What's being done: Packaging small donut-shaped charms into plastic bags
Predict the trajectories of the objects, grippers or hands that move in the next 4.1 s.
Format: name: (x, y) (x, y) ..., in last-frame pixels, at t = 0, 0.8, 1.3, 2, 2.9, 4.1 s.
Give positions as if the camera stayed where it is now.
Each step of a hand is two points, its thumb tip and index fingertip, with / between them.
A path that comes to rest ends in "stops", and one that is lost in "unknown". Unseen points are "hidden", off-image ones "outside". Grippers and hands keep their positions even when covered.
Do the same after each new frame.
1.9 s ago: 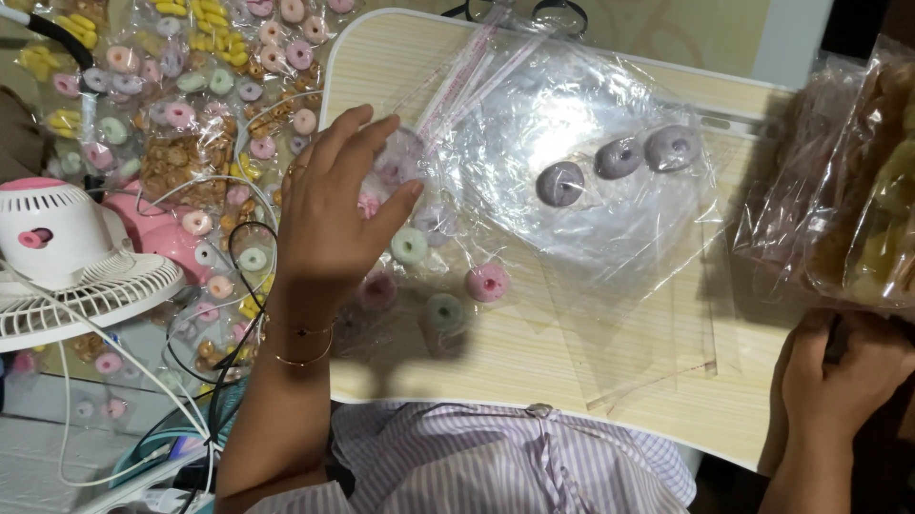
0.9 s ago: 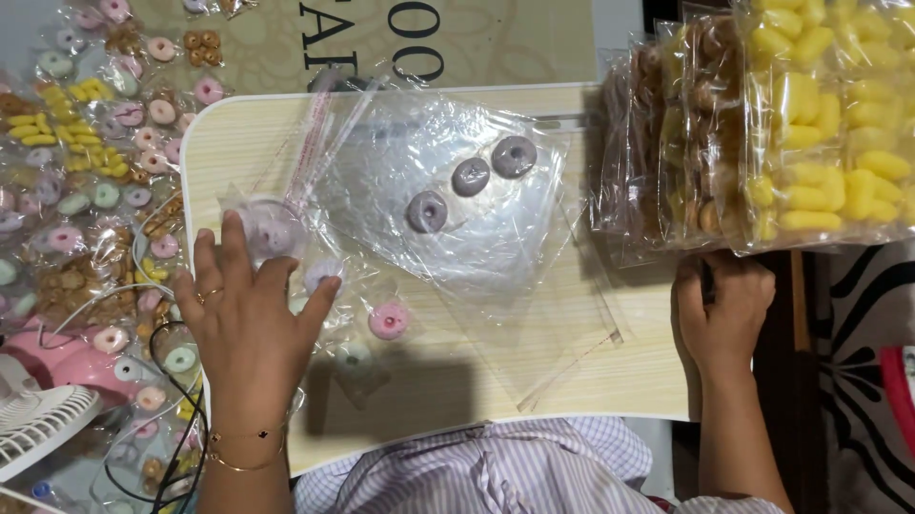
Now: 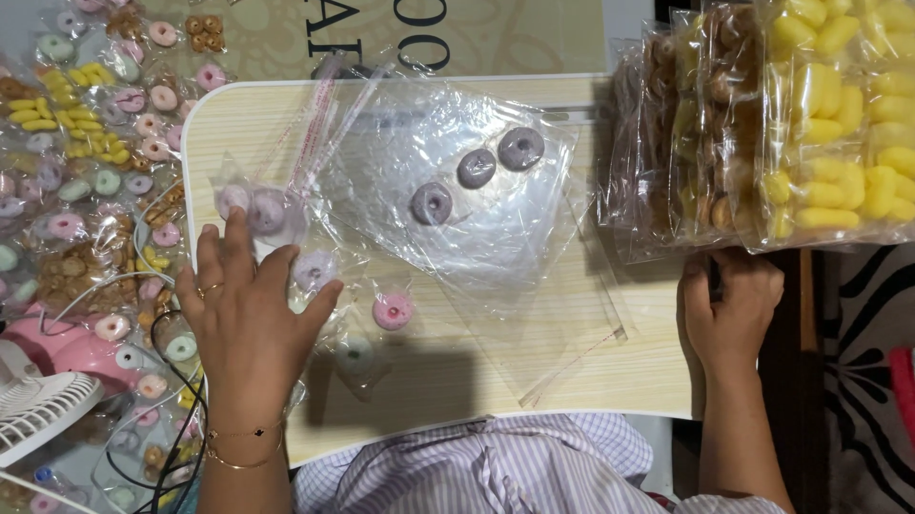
wrapped lavender donut charm: (313, 270) (307, 272) (507, 266) (525, 286) (529, 293) (541, 303)
left hand: (335, 288)/(292, 256) (329, 283)/(296, 275) (511, 290)/(496, 243) (517, 300)/(518, 275) (516, 302)/(513, 291) (533, 330)/(513, 317)
right hand: (699, 272)/(700, 262) (702, 267)/(699, 257) (643, 299)/(649, 255) (535, 304)/(541, 281) (530, 317)/(535, 288) (554, 323)/(558, 308)

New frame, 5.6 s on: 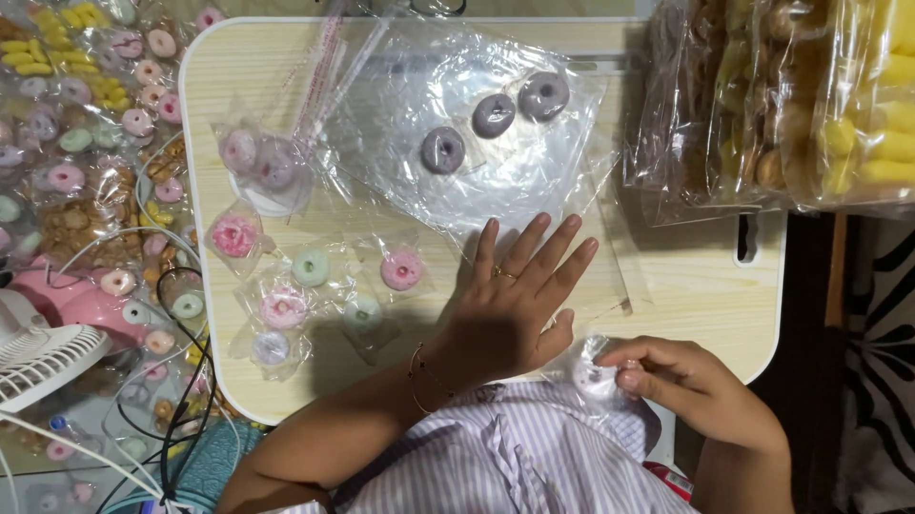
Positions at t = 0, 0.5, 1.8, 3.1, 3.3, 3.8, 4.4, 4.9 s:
wrapped lavender donut charm: (595, 374) (599, 272) (536, 226) (553, 158) (550, 160) (566, 143) (557, 162) (557, 162)
left hand: (564, 308)/(592, 245) (576, 321)/(596, 249) (471, 204)/(461, 140) (463, 212)/(459, 148) (463, 212)/(458, 149) (465, 218)/(460, 148) (466, 213)/(452, 150) (471, 213)/(448, 148)
right hand: (627, 377)/(603, 361) (625, 329)/(623, 308) (529, 295)/(527, 234) (510, 242)/(530, 174) (514, 244)/(533, 177) (509, 235)/(530, 164) (558, 278)/(562, 204) (698, 315)/(679, 307)

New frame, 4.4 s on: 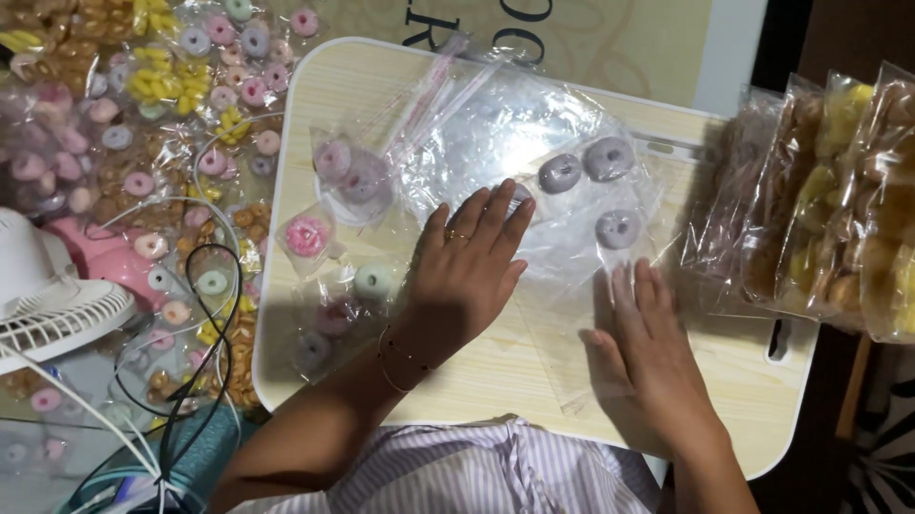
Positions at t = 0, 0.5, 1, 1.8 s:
left hand: (524, 263)/(530, 205) (536, 268)/(539, 208) (277, 197)/(250, 145) (331, 188)/(312, 169)
right hand: (594, 341)/(614, 273) (728, 408)/(710, 395) (696, 378)/(689, 362) (682, 370)/(674, 354)

